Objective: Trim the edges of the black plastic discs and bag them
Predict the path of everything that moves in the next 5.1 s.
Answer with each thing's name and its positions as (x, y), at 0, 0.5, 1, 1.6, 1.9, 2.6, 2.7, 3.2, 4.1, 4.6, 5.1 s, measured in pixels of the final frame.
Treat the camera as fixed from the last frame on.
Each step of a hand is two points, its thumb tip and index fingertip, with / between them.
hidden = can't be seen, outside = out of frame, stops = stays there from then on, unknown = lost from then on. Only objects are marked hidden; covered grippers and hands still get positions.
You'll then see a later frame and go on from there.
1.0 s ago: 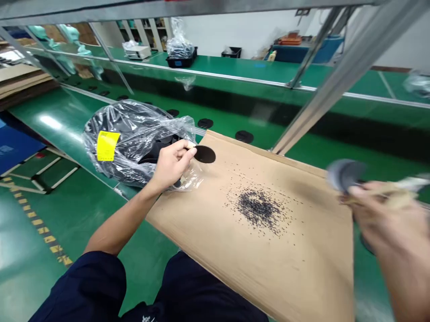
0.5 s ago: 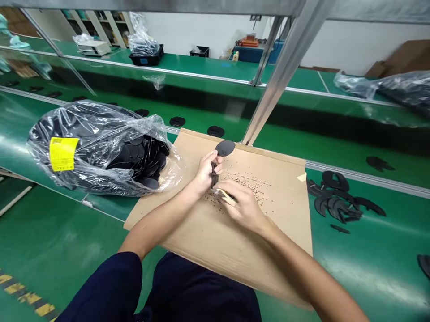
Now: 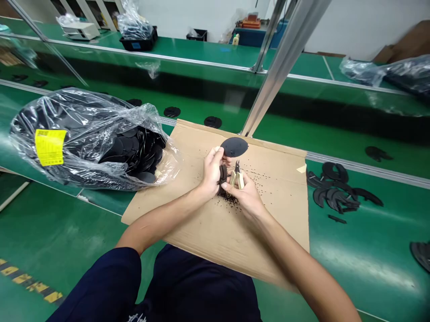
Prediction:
black oval plastic disc: (234, 147) (229, 148) (229, 168) (231, 170) (230, 171) (237, 173) (237, 174) (231, 180) hidden hidden hidden
stack of black plastic discs: (222, 177) (244, 179) (259, 180) (240, 186) (239, 188) (241, 188) (242, 188) (241, 189) (237, 188) (236, 187) (235, 190)
cutting pliers with pale yellow handles: (237, 176) (261, 179) (273, 191) (259, 198) (262, 185) (264, 185) (264, 186) (265, 187) (263, 187) (263, 189) (256, 199)
left hand: (224, 142)/(223, 153) (221, 144)/(218, 150) (226, 169)/(224, 157) (235, 173)/(229, 171) (235, 175)/(231, 173) (232, 177)/(236, 172) (235, 181)/(238, 175) (233, 180)/(238, 167) (236, 185)/(238, 173) (237, 184)/(237, 179) (241, 196)/(243, 183)
right hand: (218, 184)/(228, 173) (239, 182)/(245, 175) (254, 183)/(256, 182) (253, 188)/(250, 183) (247, 184)/(248, 183) (246, 185)/(250, 184) (247, 185)/(251, 184) (247, 184)/(251, 187) (245, 186)/(249, 188) (244, 186)/(247, 188) (243, 193)/(241, 191)

